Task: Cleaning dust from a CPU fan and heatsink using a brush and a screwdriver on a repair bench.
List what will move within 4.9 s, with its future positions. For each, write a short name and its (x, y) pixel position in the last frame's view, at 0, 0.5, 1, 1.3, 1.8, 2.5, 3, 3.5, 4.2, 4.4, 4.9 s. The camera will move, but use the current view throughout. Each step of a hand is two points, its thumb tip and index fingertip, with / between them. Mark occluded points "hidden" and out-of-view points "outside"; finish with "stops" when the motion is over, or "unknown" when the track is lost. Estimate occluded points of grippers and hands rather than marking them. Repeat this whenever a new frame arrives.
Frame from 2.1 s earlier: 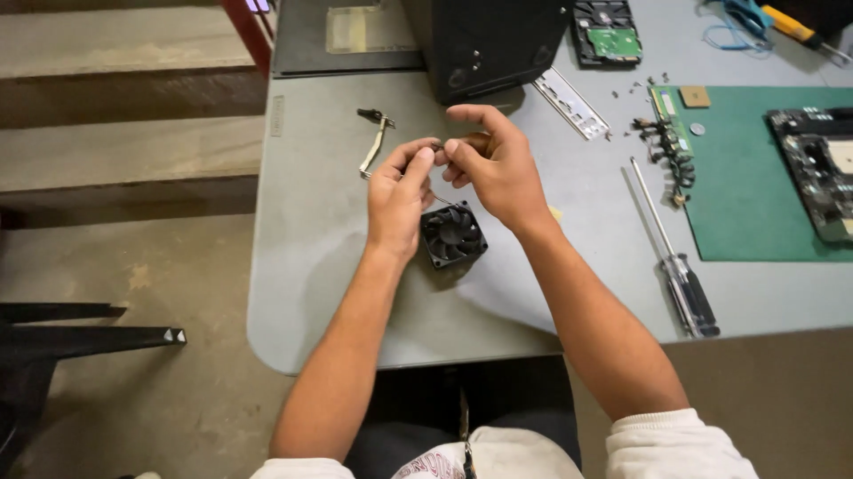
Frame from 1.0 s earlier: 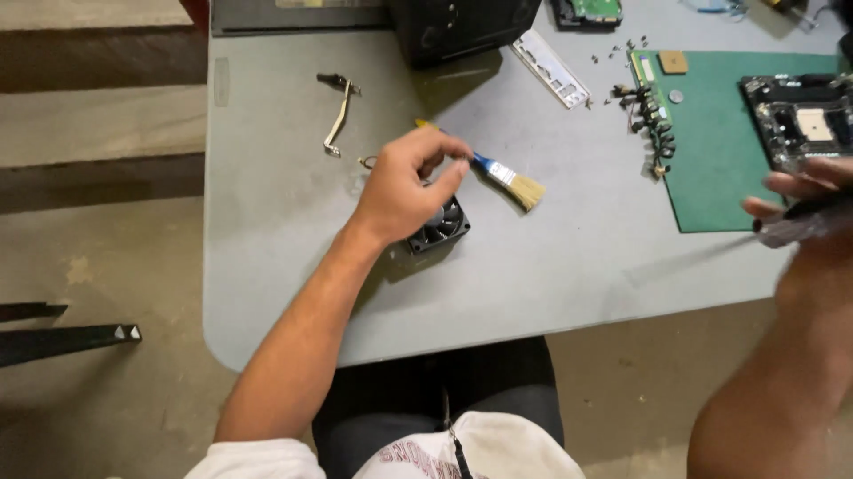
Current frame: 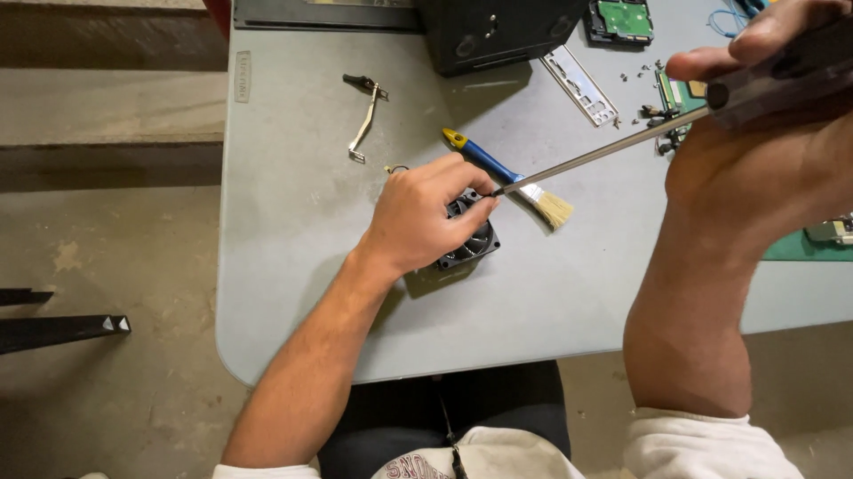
black CPU fan: (467, 236) (467, 236) (456, 225) (457, 225) (457, 216) (452, 206) (421, 174) (335, 140) (326, 137) (319, 132) (322, 132)
finned aluminium heatsink: hidden hidden hidden hidden (470, 241) (470, 241) (470, 241) (470, 241) (446, 242) (445, 225) (449, 226)
long screwdriver with clear and black handle: (706, 110) (684, 125) (647, 169) (637, 169) (608, 168) (576, 158) (657, 137) (633, 164) (613, 187) stops
left hand: (488, 197)/(485, 195) (496, 208)/(487, 196) (469, 270)/(431, 217) (470, 267)/(433, 217) (476, 259)/(440, 202) (470, 246)/(434, 185) (448, 214)/(405, 149) (375, 174)/(311, 135) (365, 167)/(303, 117) (359, 163)/(297, 115) (359, 161)/(302, 114)
right hand: outside (850, 63)/(698, 87) (827, 120)/(633, 124) (796, 113)/(612, 131) (737, 107)/(588, 124) (669, 73)/(612, 52) (680, 48)/(676, 50) (525, 211)/(533, 155) (422, 226)/(454, 240) (421, 198)/(463, 201) (357, 78)/(383, 63)

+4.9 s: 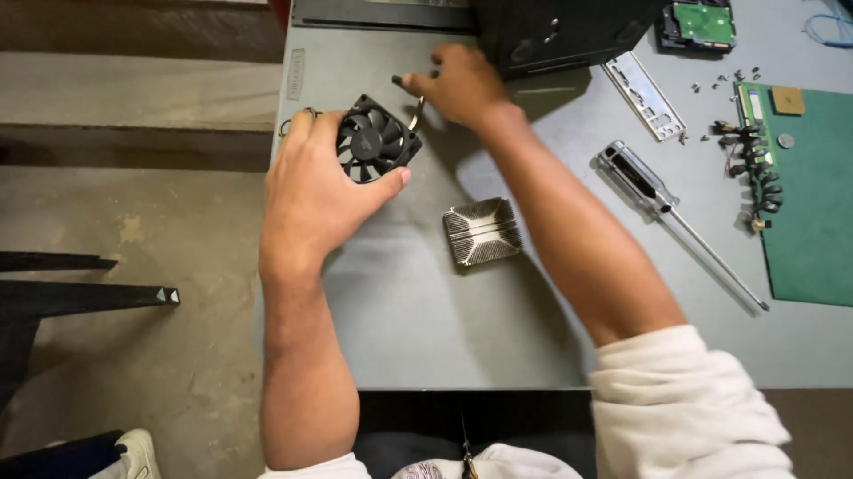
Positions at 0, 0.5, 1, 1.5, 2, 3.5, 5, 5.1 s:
black CPU fan: (369, 142) (381, 147) (454, 178) (490, 213) (492, 224) stops
long screwdriver with clear and black handle: (670, 213) (670, 213) (670, 213) (670, 213) (670, 213) (606, 154) (594, 180) (600, 182)
metal retention clip with black lever: (417, 109) (491, 146) (501, 229) (533, 219) (533, 221) (534, 219) hidden hidden
left hand: (403, 174)/(351, 122) (417, 179)/(364, 132) (477, 218)/(439, 151) (497, 261)/(478, 181) (495, 270)/(476, 194) (433, 229)/(430, 227) (501, 260)/(471, 211) (503, 259)/(472, 212)
right hand: (408, 83)/(435, 68) (496, 130)/(511, 150) (515, 215)/(536, 222) (526, 204)/(538, 191) (540, 194)/(539, 186) (587, 180)/(582, 203) (592, 193)/(559, 208) (596, 195)/(563, 209)

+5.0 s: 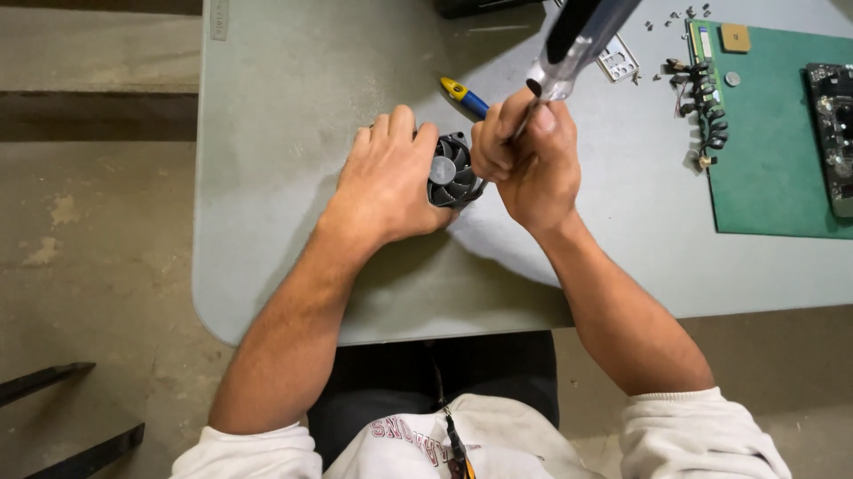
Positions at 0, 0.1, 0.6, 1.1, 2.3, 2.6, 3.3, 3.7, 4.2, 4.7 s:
long screwdriver with clear and black handle: (538, 96) (544, 98) (532, 86) (547, 104) (560, 94) (575, 68) outside outside (604, 3) (612, 4)
left hand: (457, 206)/(424, 156) (459, 204)/(425, 157) (455, 215)/(428, 145) (446, 216)/(425, 151) (440, 144)/(434, 143) (429, 133)/(393, 166) (396, 107)/(414, 101) (402, 85)/(426, 89) (371, 43)/(406, 110) (371, 44)/(414, 105)
right hand: (538, 112)/(507, 136) (541, 115)/(511, 136) (521, 121)/(500, 110) (504, 153)/(493, 134) (512, 126)/(500, 110) (529, 98)/(515, 81) (583, 4)/outside outside (556, 2)/(521, 31) outside/(526, 26)

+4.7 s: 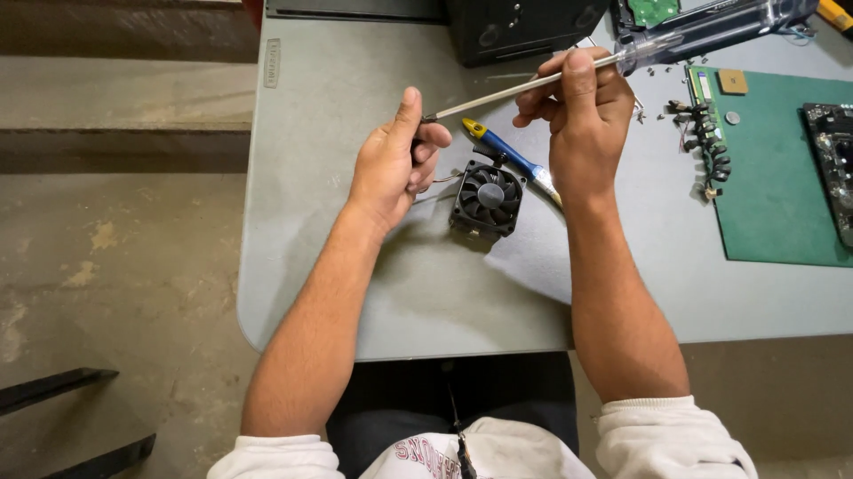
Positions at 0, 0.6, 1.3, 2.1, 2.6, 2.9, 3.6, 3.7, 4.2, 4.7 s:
long screwdriver with clear and black handle: (618, 57) (649, 42) (665, 56) (539, 78) (484, 126) (478, 128) (576, 152) (581, 138) (599, 138) (604, 122)
left hand: (412, 90)/(446, 140) (454, 115)/(480, 163) (456, 116)/(446, 157) (424, 143)/(434, 143) (438, 222)/(450, 162) (457, 239)/(456, 190) (462, 230)/(455, 163) (465, 233)/(476, 167) (475, 231)/(472, 207) (477, 227)/(471, 207)
right hand: (578, 55)/(545, 75) (572, 58)/(566, 56) (588, 68)/(579, 59) (494, 112)/(494, 108) (449, 150)/(459, 152) (443, 158)/(457, 166) (504, 176)/(514, 174) (511, 165)/(519, 166) (532, 175)/(524, 169) (529, 167)/(534, 171)

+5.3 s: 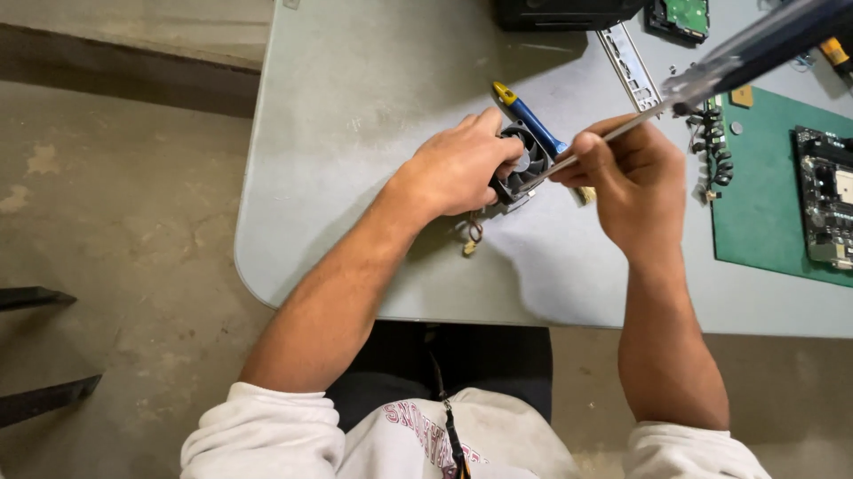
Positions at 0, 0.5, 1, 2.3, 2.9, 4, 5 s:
long screwdriver with clear and black handle: (664, 106) (660, 122) (632, 143) (643, 138) (629, 130) (703, 58) (703, 67)
left hand: (493, 200)/(496, 178) (493, 200)/(496, 180) (495, 204)/(496, 180) (493, 144)/(497, 131) (494, 150)/(491, 129) (497, 127)/(498, 37) (500, 141)/(522, 60)
right hand: (578, 135)/(576, 144) (569, 149)/(571, 157) (554, 153)/(587, 183) (574, 157)/(561, 142) (548, 159)/(567, 150) (619, 65)/(612, 68) (621, 80)/(608, 78)

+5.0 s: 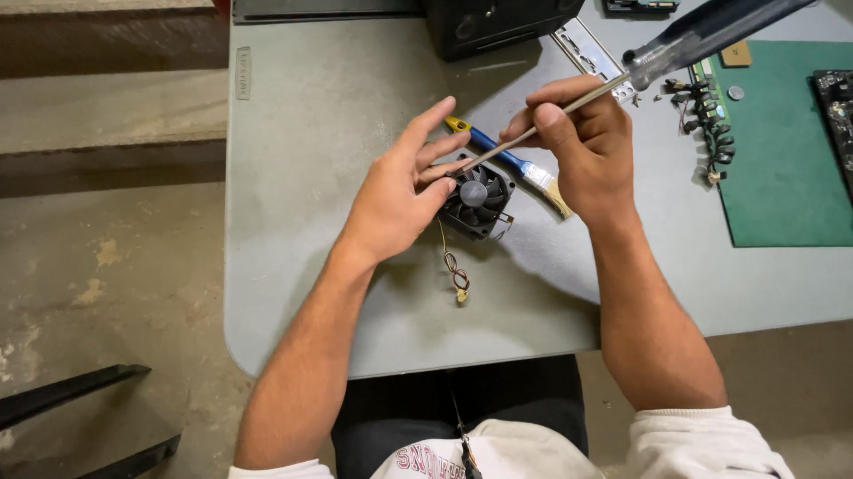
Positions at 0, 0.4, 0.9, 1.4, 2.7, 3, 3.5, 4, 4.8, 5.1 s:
long screwdriver with clear and black handle: (626, 76) (678, 57) (636, 63) (526, 139) (532, 160) (553, 146) (533, 157) (531, 161) (527, 161) (547, 148)
left hand: (449, 183)/(451, 103) (455, 180)/(469, 116) (395, 159)/(420, 130) (420, 165)/(433, 147) (445, 189)/(444, 200) stops
right hand: (542, 108)/(535, 104) (588, 91)/(575, 81) (566, 100)/(556, 94) (481, 158)/(478, 158) (491, 178)/(486, 179) (501, 166)/(497, 163) (489, 175)/(486, 172) (486, 180)/(483, 179) (483, 181)/(482, 178) (491, 173)/(496, 174)

